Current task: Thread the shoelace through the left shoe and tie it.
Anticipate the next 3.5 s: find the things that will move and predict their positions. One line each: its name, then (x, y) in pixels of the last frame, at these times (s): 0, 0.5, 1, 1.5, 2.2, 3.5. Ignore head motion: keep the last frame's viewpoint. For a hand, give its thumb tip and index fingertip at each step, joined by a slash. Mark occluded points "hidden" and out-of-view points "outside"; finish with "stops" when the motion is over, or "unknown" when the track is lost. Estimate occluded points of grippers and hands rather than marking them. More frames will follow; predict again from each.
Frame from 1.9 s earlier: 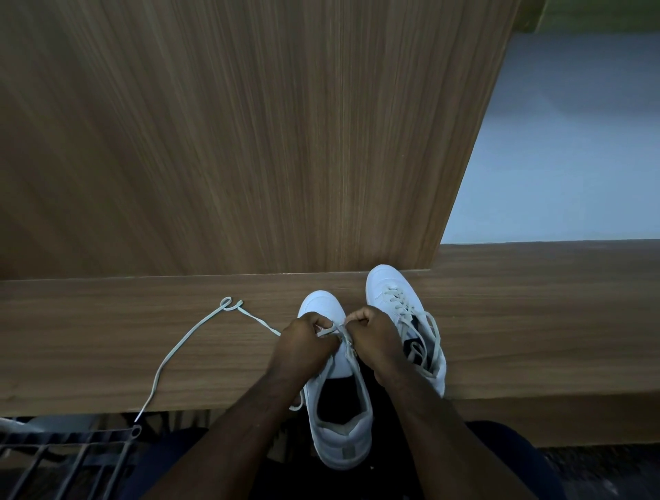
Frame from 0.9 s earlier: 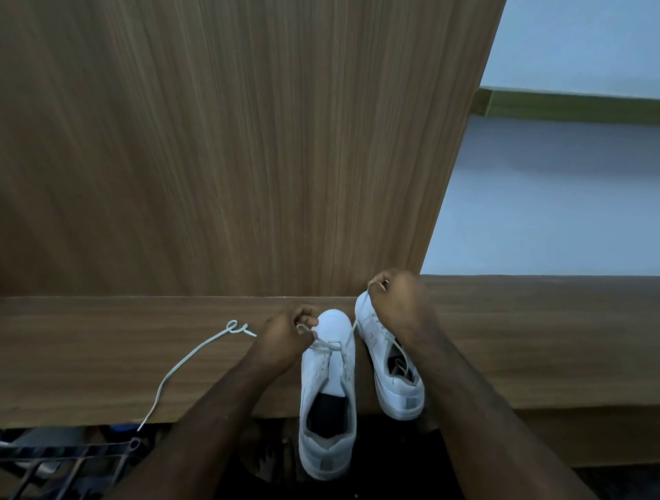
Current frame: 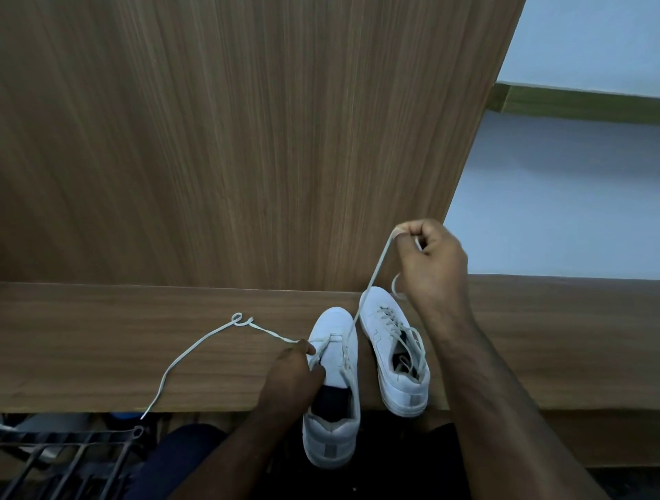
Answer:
white shoelace: (270, 332) (273, 332) (286, 339) (272, 271) (310, 222) (294, 190)
left hand: (318, 367)/(315, 353) (296, 335)/(290, 363) (220, 360)/(209, 357) (217, 158)/(226, 155) (258, 9)/(272, 3) (292, 56)/(307, 65)
right hand: (404, 232)/(393, 236) (389, 235)/(375, 222) (352, 262)/(340, 261) (332, 192)/(317, 192) outside outside

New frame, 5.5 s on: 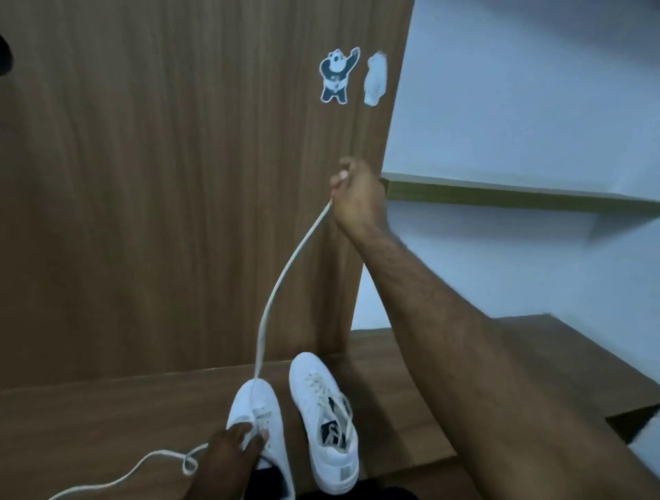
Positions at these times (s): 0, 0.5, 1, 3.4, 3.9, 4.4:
white sneaker: (260, 445) (257, 451) (255, 457) hidden (246, 477) (248, 478)
white shoelace: (261, 345) (274, 366) (288, 387) hidden (232, 428) (231, 428)

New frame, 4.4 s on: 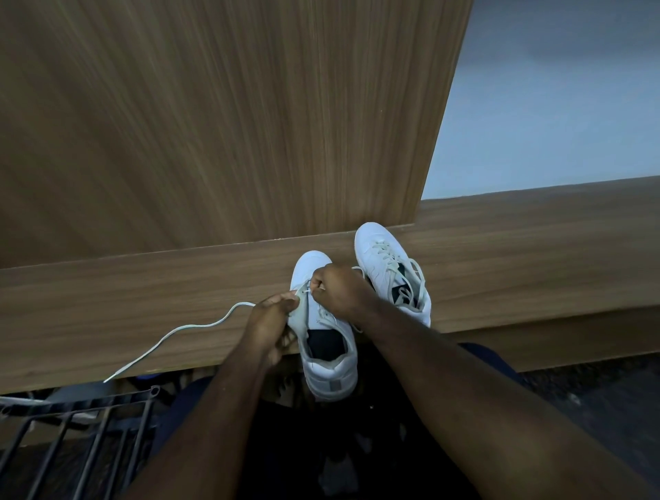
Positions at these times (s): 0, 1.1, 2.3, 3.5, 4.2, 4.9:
white shoelace: (303, 288) (288, 265) (253, 250) (279, 302) (262, 293) (294, 291)
left hand: (297, 301)/(303, 296) (277, 264)/(285, 265) (306, 271)/(310, 283) (185, 341)/(177, 329) (195, 208)/(193, 217) (284, 258)/(295, 256)
right hand: (320, 286)/(320, 294) (296, 278)/(294, 277) (164, 8)/(141, 4) (296, 252)/(285, 253) (278, 263)/(269, 264) (325, 292)/(332, 283)

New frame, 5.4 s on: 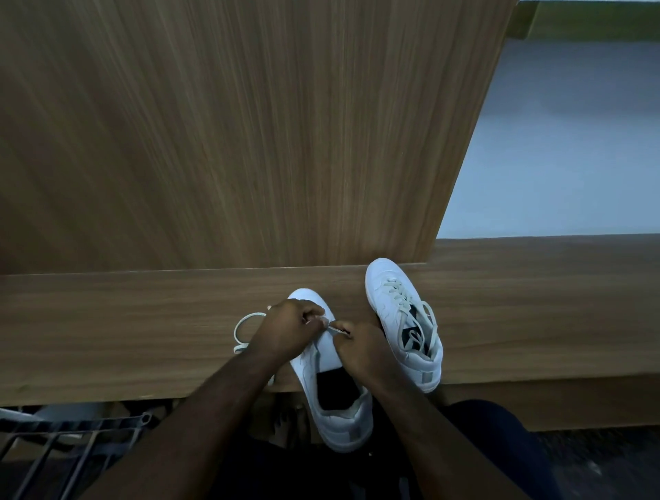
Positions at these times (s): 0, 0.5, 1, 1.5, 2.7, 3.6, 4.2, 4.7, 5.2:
white shoelace: (247, 328) (253, 331) (258, 331) (259, 330) (308, 328) (306, 320) (310, 323) (313, 321) (303, 331)
left hand: (323, 317)/(326, 315) (313, 332)/(319, 333) (322, 325)/(326, 333) (326, 326)/(326, 330) (326, 347)/(304, 326) (303, 347)/(301, 333) (303, 344)/(303, 336) (298, 334)/(302, 341) (298, 333)/(305, 338)
right hand: (340, 334)/(328, 330) (337, 331)/(335, 341) (339, 332)/(332, 335) (337, 319)/(334, 334) (341, 313)/(333, 314) (335, 321)/(337, 331) (366, 264)/(362, 276) (334, 302)/(333, 310) (321, 330)/(309, 326)

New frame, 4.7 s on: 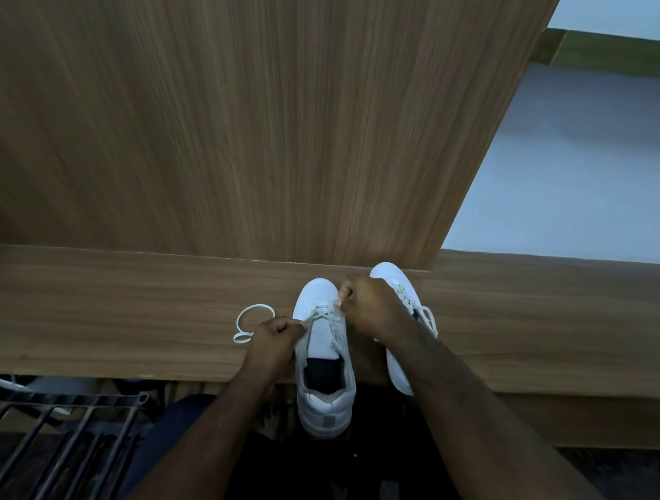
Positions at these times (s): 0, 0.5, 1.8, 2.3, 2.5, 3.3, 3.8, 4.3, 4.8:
white shoelace: (320, 315) (308, 324) (302, 295) (306, 298) (309, 296) (317, 271) (326, 293) (313, 301) (267, 315)
left hand: (302, 328)/(305, 335) (303, 326)/(309, 332) (306, 314)/(313, 316) (313, 276)/(314, 265) (291, 290)/(294, 278) (305, 331)/(309, 325) (265, 353)/(273, 346) (245, 343)/(259, 345) (229, 180)/(232, 176)
right hand: (341, 299)/(340, 307) (326, 325)/(315, 321) (317, 197)/(311, 194) (300, 288)/(308, 304) (317, 268)/(310, 268) (332, 219)/(326, 215) (357, 247)/(351, 242) (341, 256)/(334, 253) (282, 264)/(280, 264)

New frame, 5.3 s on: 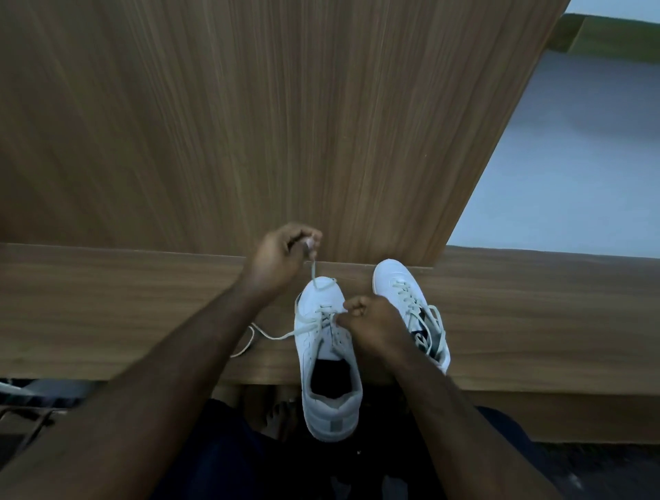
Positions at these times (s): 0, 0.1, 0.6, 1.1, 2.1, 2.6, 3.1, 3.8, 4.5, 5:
white shoelace: (301, 329) (307, 327) (260, 328) (263, 328) (326, 324) (326, 327) (320, 323) (326, 322) (322, 319) (314, 328)
left hand: (307, 242)/(321, 238) (313, 281)/(326, 276) (326, 329)/(329, 331) (329, 325)/(332, 329) (322, 338)/(311, 315) (320, 336)/(307, 319) (319, 338)/(307, 319) (320, 335)/(314, 332) (305, 330)/(309, 338) (302, 330)/(307, 333)
right hand: (335, 317)/(341, 309) (322, 333)/(336, 325) (352, 324)/(344, 336) (353, 325)/(340, 333) (383, 287)/(372, 288) (414, 239)/(423, 271) (354, 326)/(352, 335) (390, 266)/(396, 290) (338, 315)/(328, 314) (330, 328)/(328, 331)

